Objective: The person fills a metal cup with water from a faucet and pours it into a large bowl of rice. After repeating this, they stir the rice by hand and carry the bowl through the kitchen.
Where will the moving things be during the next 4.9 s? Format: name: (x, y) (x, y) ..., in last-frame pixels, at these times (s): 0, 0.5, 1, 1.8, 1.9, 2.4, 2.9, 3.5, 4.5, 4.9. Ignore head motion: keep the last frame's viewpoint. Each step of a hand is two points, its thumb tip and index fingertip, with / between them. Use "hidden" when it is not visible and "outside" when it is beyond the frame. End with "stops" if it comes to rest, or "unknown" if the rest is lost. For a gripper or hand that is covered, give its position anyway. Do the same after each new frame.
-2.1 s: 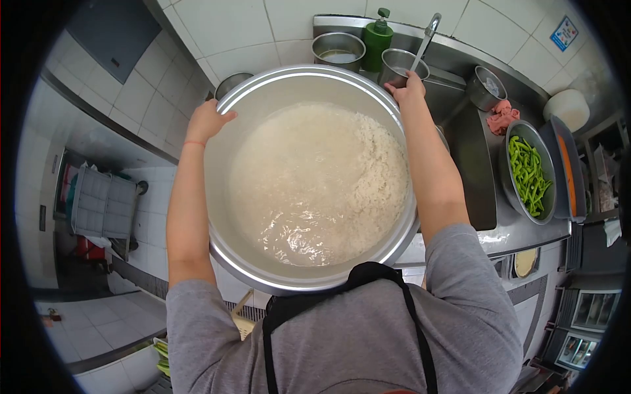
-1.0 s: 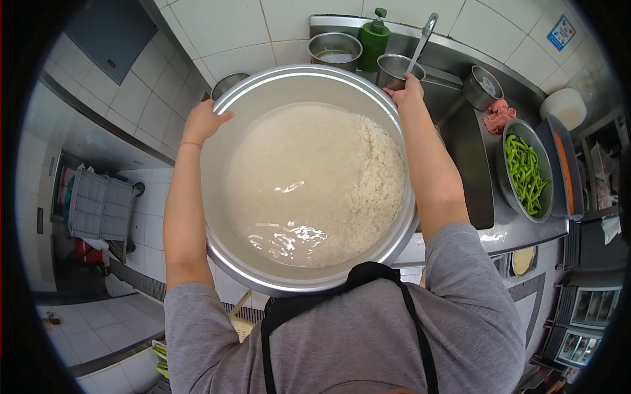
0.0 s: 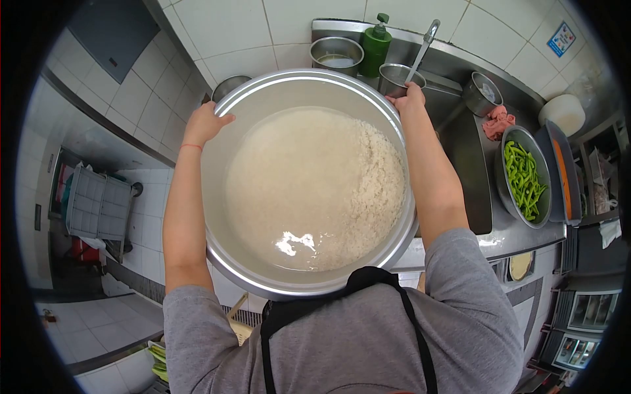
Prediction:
metal cup: (400, 81) (401, 83) (403, 84) (403, 85) (403, 85) (403, 85) (396, 61) (345, 44) (402, 77) (402, 78)
right hand: (406, 80)/(404, 82) (406, 81)/(405, 84) (406, 81)/(406, 86) (407, 83)/(406, 86) (406, 83)/(406, 86) (407, 83)/(407, 85) (401, 75)/(407, 68) (373, 64)/(384, 33) (409, 78)/(409, 80) (408, 79)/(410, 83)

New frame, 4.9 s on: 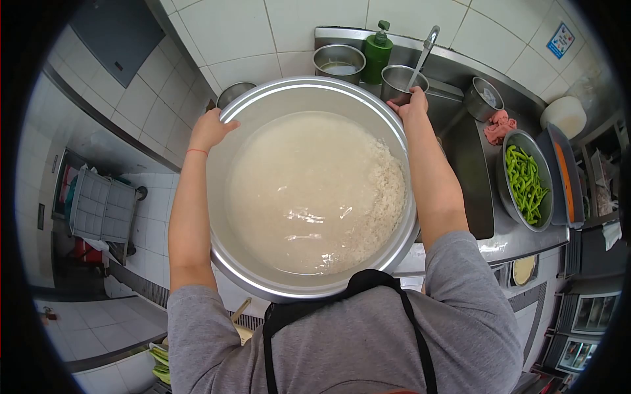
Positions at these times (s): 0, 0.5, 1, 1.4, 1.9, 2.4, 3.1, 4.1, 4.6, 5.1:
metal cup: (403, 85) (403, 87) (404, 90) (405, 90) (405, 91) (405, 90) (404, 91) (405, 91) (401, 76) (352, 62)
right hand: (409, 86)/(411, 90) (408, 86)/(410, 90) (410, 88)/(409, 93) (409, 88)/(411, 94) (410, 90)/(410, 93) (409, 91)/(408, 91) (410, 91)/(409, 91) (409, 92)/(409, 92) (406, 84)/(409, 81) (360, 68)/(354, 63)

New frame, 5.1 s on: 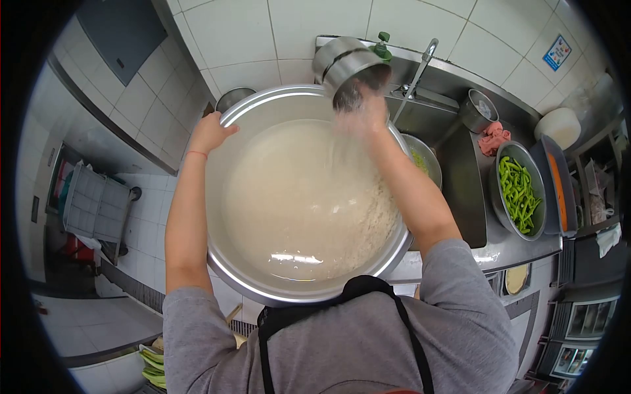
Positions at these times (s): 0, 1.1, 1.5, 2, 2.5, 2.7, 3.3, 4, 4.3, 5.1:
metal cup: (352, 72) (410, 102) (404, 98) (406, 99) (400, 100) stops
right hand: (359, 79)/(354, 73) (403, 103)/(403, 110) (404, 101)/(403, 104) (411, 99)/(408, 102) (404, 96)/(402, 100) (404, 97)/(402, 100) (404, 98)/(405, 101) stops

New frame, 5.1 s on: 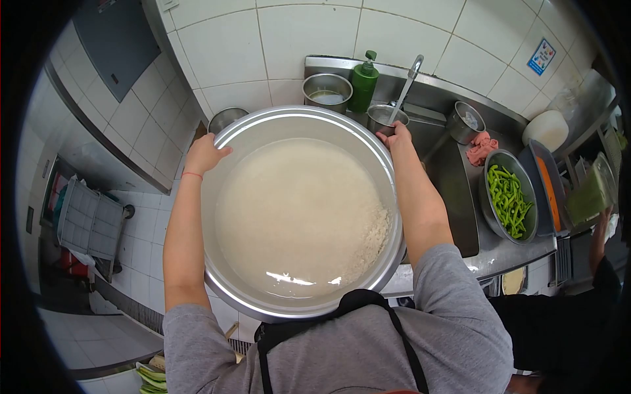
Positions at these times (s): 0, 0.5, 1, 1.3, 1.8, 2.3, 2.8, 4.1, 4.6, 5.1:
metal cup: (387, 119) (387, 118) (387, 118) (387, 96) (328, 92) (337, 78) (388, 115) stops
right hand: (391, 119)/(390, 120) (391, 118)/(391, 119) (392, 120)/(392, 119) (391, 110)/(394, 103) (340, 105)/(346, 89) (349, 89)/(346, 83) (393, 120)/(392, 116) stops

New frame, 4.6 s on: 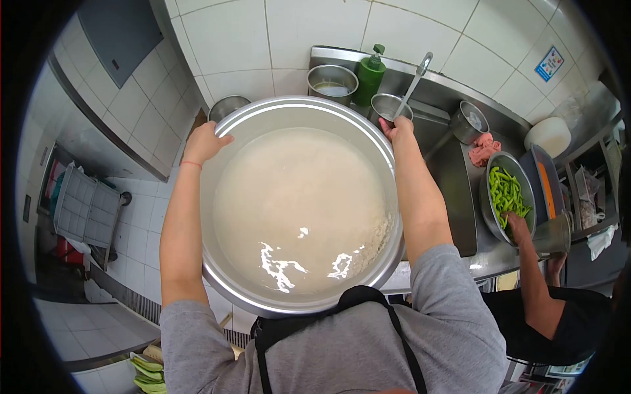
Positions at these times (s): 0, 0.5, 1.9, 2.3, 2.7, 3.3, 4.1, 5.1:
metal cup: (390, 111) (391, 111) (398, 104) (371, 67) (328, 81) (266, 82) (227, 96) (206, 140)
left hand: (231, 136)/(218, 131) (230, 137)/(217, 131) (230, 136)/(217, 131) (230, 136)/(216, 131) (230, 137)/(216, 128) (240, 137)/(220, 123) (204, 116)/(212, 120) (180, 194)/(196, 197)
right hand: (394, 114)/(396, 110) (397, 116)/(395, 111) (401, 109)/(406, 102) (370, 85)/(378, 70) (330, 90)/(328, 80) (272, 92)/(270, 99) (308, 113)/(330, 99) (311, 116)/(337, 101)

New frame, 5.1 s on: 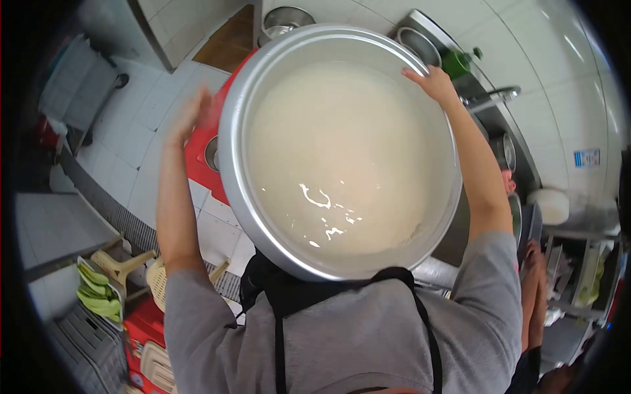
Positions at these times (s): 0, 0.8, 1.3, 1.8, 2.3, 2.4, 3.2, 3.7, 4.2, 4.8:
large metal rice bowl: (340, 153) (354, 161) (357, 157) (356, 159) (356, 160) (355, 160) (355, 156) (356, 155) (361, 158) (363, 161)
left hand: (215, 82)/(229, 94) (299, 58)/(279, 48) (294, 61)/(274, 46) (294, 61)/(279, 50) (296, 61)/(283, 51) (294, 61)/(281, 50) (294, 62)/(281, 49) (293, 62)/(281, 49) (291, 62)/(283, 53) (290, 63)/(297, 57)
right hand: (403, 71)/(426, 72) (381, 247)/(386, 217) (295, 165)/(279, 138) (382, 122)/(377, 97) (388, 248)/(388, 243) (349, 252)/(347, 244) (394, 97)/(393, 83) (377, 66)/(378, 34) (444, 132)/(450, 123) (457, 152)/(458, 150)

